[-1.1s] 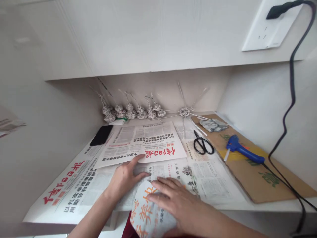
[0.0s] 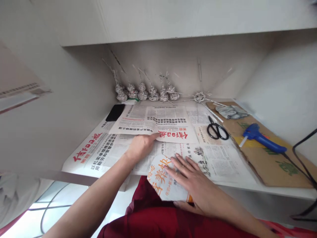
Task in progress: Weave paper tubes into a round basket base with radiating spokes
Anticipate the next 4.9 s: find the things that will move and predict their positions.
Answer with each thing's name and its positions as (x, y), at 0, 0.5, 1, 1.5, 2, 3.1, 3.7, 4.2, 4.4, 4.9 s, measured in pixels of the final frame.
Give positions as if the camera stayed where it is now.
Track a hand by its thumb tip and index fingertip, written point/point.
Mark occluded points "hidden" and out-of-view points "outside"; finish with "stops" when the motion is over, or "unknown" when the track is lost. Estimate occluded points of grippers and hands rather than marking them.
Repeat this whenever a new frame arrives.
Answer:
folded newspaper with red masthead: (154, 123) (151, 114) (150, 117) (155, 120) (159, 124) (158, 120) (163, 109) (162, 112) (162, 113) (160, 114)
octagonal cardboard piece with orange lettering: (169, 178) (167, 166) (190, 117) (191, 114) hidden (194, 118) hidden hidden hidden hidden
left hand: (151, 140)/(158, 133) (138, 126)/(140, 121) (139, 125)/(140, 121) (143, 131)/(146, 126) (143, 141)/(153, 134) (157, 90)/(156, 92) (170, 80)/(164, 62) (153, 132)/(153, 123) (150, 139)/(151, 127) (154, 155)/(156, 137)
right hand: (176, 207)/(166, 168) (176, 186)/(164, 157) (181, 132)/(174, 123) (177, 133)/(171, 125) unknown

